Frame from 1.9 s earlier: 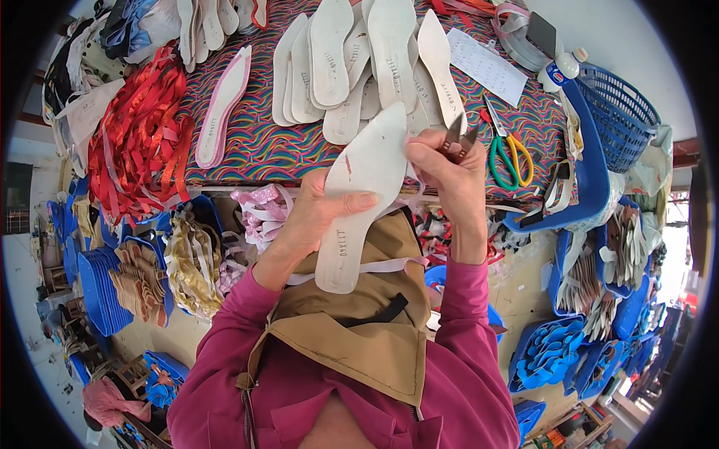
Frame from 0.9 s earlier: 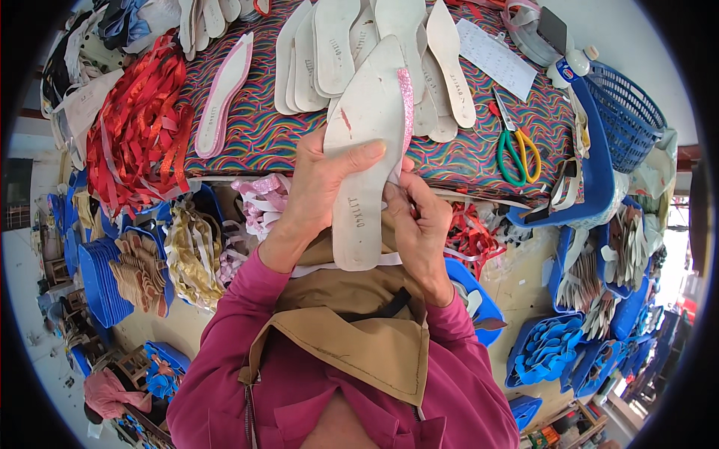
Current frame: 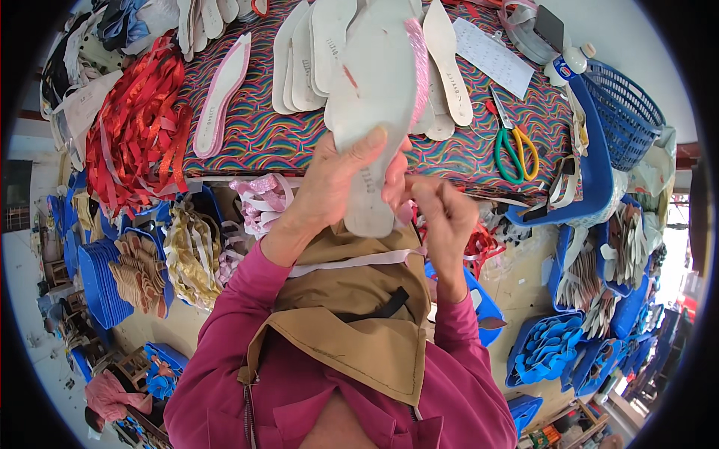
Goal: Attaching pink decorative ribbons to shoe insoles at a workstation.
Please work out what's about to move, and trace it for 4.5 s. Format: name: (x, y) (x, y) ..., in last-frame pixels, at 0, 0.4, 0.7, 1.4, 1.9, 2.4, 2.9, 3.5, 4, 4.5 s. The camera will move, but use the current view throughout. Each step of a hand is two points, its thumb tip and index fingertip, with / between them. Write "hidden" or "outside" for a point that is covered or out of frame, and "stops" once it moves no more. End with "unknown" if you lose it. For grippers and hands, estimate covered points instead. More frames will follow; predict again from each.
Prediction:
white insole with red mark: (373, 112) (392, 136) (396, 147) (359, 107) (304, 111) (341, 140) (331, 181) (353, 191) (349, 179) (354, 184)
dark thread snips: (432, 177) (443, 163) (469, 152) (458, 163) (465, 181) (471, 196) (480, 202) (491, 210) (439, 201) (440, 202)
pink glitter ribbon strip: (416, 112) (429, 147) (428, 159) (390, 124) (374, 174) (422, 154) (383, 189) (413, 165) (381, 179) (387, 198)
left hand: (377, 140)/(404, 137) (405, 195)/(417, 160) (400, 211)/(417, 172) (383, 167)/(393, 145) (316, 101)/(337, 88) (372, 232)/(381, 210) (332, 188)/(353, 172) (386, 200)/(392, 199) (380, 152)/(392, 124) (360, 122)/(376, 101)
right hand: (409, 198)/(404, 190) (420, 160)/(420, 162) (431, 145)/(434, 153) (419, 164)/(413, 142) (402, 227)/(394, 208) (438, 191)/(438, 174) (425, 215)/(421, 211) (440, 208)/(447, 200) (396, 195)/(397, 187) (396, 210)/(394, 194)

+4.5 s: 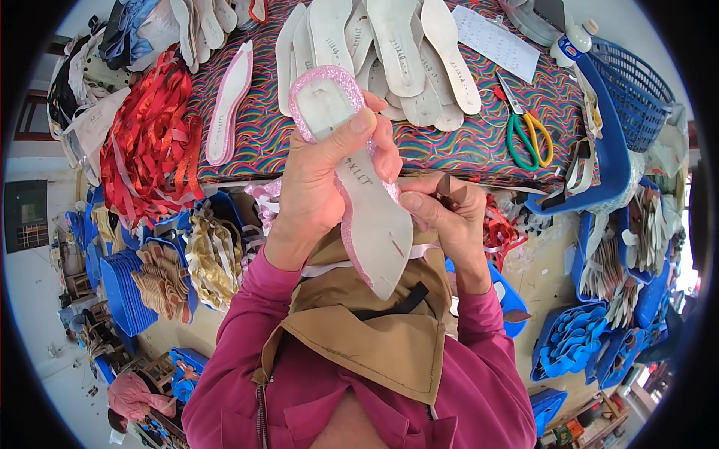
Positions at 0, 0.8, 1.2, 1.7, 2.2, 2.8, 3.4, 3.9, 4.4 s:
white insole with red mark: (357, 182) (354, 174) (354, 171) (328, 135) (313, 131) (306, 117) (307, 125) (308, 130) (311, 134)
dark thread snips: (449, 194) (454, 225) (441, 223) (447, 217) (457, 192) (430, 186) (407, 181) (407, 149) (435, 167)
pink glitter ribbon strip: (393, 193) (412, 202) (405, 186) (411, 183) (414, 167) (497, 129) (458, 116) (472, 125) (468, 128)
left hand: (358, 119)/(373, 97) (335, 89)/(349, 74) (335, 89)/(353, 77) (331, 101)/(363, 99) (346, 121)/(379, 110) (296, 95)/(329, 83) (294, 99)/(325, 85) (302, 108)/(334, 93) (348, 135)/(375, 107)
right hand: (405, 205)/(402, 189) (426, 229)/(417, 214) (412, 213)/(405, 193) (417, 205)/(410, 194) (419, 188)/(410, 185) (611, 112)/(605, 111) (412, 154)/(397, 151) (412, 143)/(402, 143) (410, 171)/(411, 181)

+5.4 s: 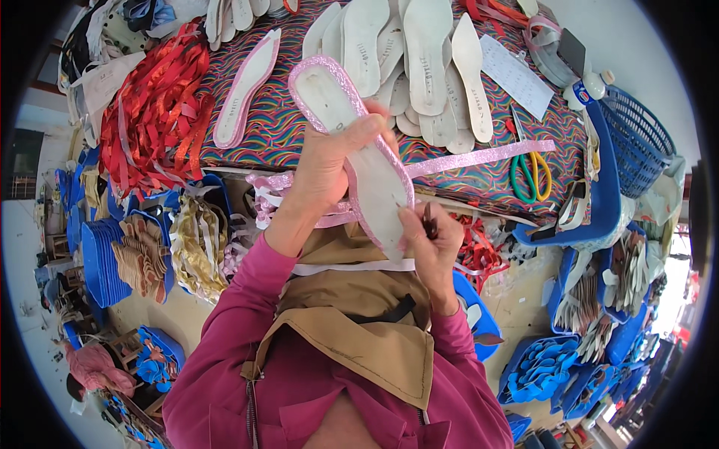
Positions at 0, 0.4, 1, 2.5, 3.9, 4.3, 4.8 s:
white insole with red mark: (359, 157) (385, 198) (383, 216) (363, 180) (238, 81) stops
dark thread snips: (429, 222) (447, 154) (452, 154) (434, 209) (446, 177) (461, 143) (478, 105)
pink glitter ribbon strip: (480, 156) (480, 156) (480, 156) (480, 156) (463, 155) (407, 184) (433, 170)
left hand: (384, 137)/(384, 124) (418, 189)/(414, 177) (414, 208)/(407, 210) (312, 94)/(355, 105) (380, 163)/(390, 137) (391, 122)/(397, 122) (434, 51)/(427, 30)
right hand: (402, 222)/(402, 228) (421, 160)/(418, 166) (419, 160)/(420, 166) (404, 217)/(413, 216) (415, 173)/(413, 156) (431, 231)/(428, 220) (460, 110)/(455, 109)

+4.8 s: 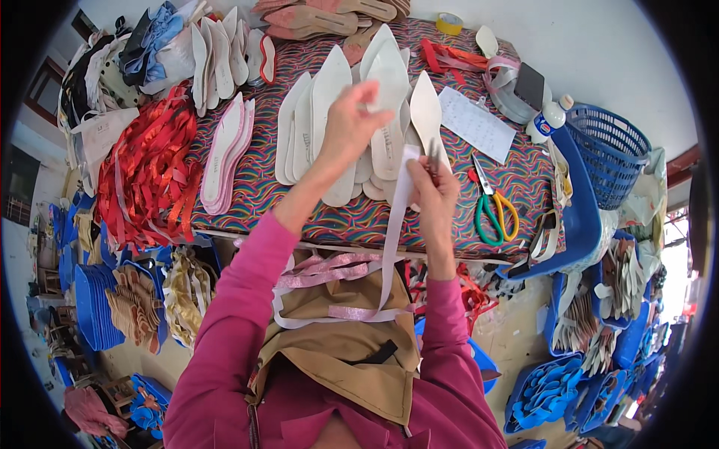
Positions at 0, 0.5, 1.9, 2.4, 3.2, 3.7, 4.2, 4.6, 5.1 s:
white pointed insole: (389, 99) (377, 100) (353, 257) (354, 264) (349, 230) (360, 226) (372, 194) (360, 187) (379, 214)
dark thread snips: (433, 163) (414, 172) (420, 226) (437, 213) (386, 270) (401, 262) (410, 262) (419, 243) (430, 218)
pink glitter ribbon strip: (394, 230) (391, 230) (389, 285) (398, 286) (377, 235) (388, 228) (400, 213) (391, 189) (392, 242)
left hand: (388, 117)/(382, 96) (388, 89)/(387, 82) (362, 256)/(369, 239) (365, 262)/(368, 251) (358, 221)/(363, 210) (374, 217)/(381, 202) (375, 217)/(389, 212) (368, 213)/(384, 209) (388, 264)/(397, 239)
right hand: (416, 170)/(412, 170) (402, 170)/(400, 171) (400, 226)/(395, 216) (403, 225)/(397, 224) (372, 262)/(366, 252) (379, 261)/(372, 261) (389, 245)/(387, 243) (391, 276)/(386, 270) (409, 224)/(407, 221)

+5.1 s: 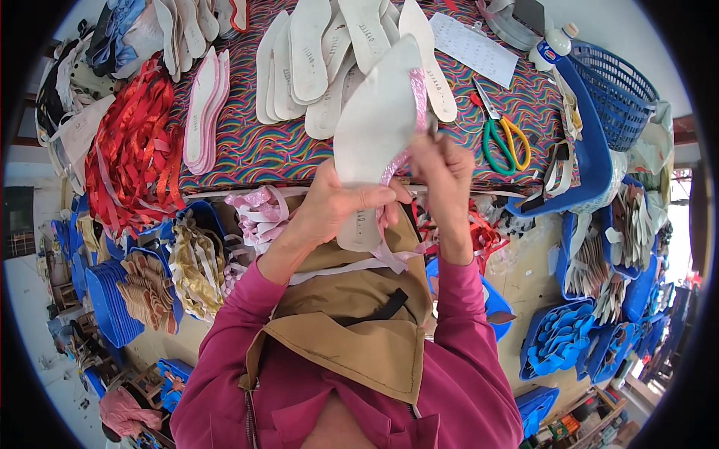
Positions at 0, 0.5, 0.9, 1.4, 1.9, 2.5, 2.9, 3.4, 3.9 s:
white pointed insole: (375, 140) (340, 114) (311, 116) (321, 136) (331, 197) (336, 198) (327, 185) (313, 178) (297, 194)
dark thread snips: (435, 140) (410, 195) (432, 192) (461, 188) (470, 202) (424, 207) (396, 211) (454, 184) hidden
pink glitter ribbon strip: (393, 168) (368, 163) (368, 172) (366, 137) (372, 167) (343, 109) (316, 80) (352, 126) (383, 191)
left hand: (391, 196)/(398, 167) (371, 156)/(375, 129) (326, 107)/(341, 86) (362, 185)/(376, 164) (346, 225)/(347, 220) (360, 156)/(373, 159) (329, 112)/(347, 119) (326, 125)/(344, 127) (317, 207)/(336, 174)
right hand: (411, 149)/(408, 146) (382, 200)/(377, 174) (391, 230)/(383, 207) (428, 187)/(422, 173) (431, 205)/(423, 189) (374, 207)/(366, 185) (371, 216)/(361, 201) (432, 174)/(420, 173) (510, 183)/(517, 190)

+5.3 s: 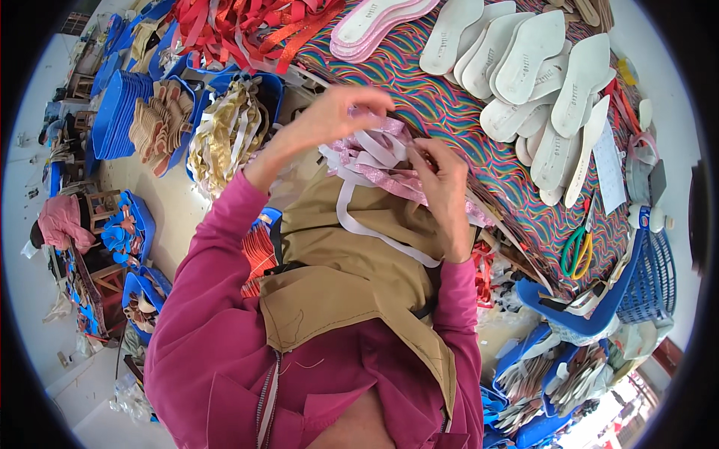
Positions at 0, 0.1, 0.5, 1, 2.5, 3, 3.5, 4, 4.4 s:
dark thread snips: hidden hidden hidden hidden hidden hidden hidden (469, 216) (514, 249)
bunch of pink ribbons: (376, 157) (383, 161) (326, 146) (264, 138) (404, 187) (416, 196) (447, 219) (443, 218) (444, 243)
long pink ribbon: hidden hidden hidden hidden (602, 229) (585, 258) (562, 220) (526, 168) (499, 178)
left hand: (378, 122)/(391, 106) (365, 143)/(375, 129) (233, 101)/(234, 89) (178, 82)/(183, 54) (273, 92)/(279, 77) (433, 208)/(459, 189) (448, 215)/(467, 214) (451, 184)/(468, 189) (454, 158)/(458, 180)
right hand: (413, 165)/(413, 147) (420, 167)/(420, 150) (444, 216)/(446, 201) (462, 223)/(465, 211) unknown

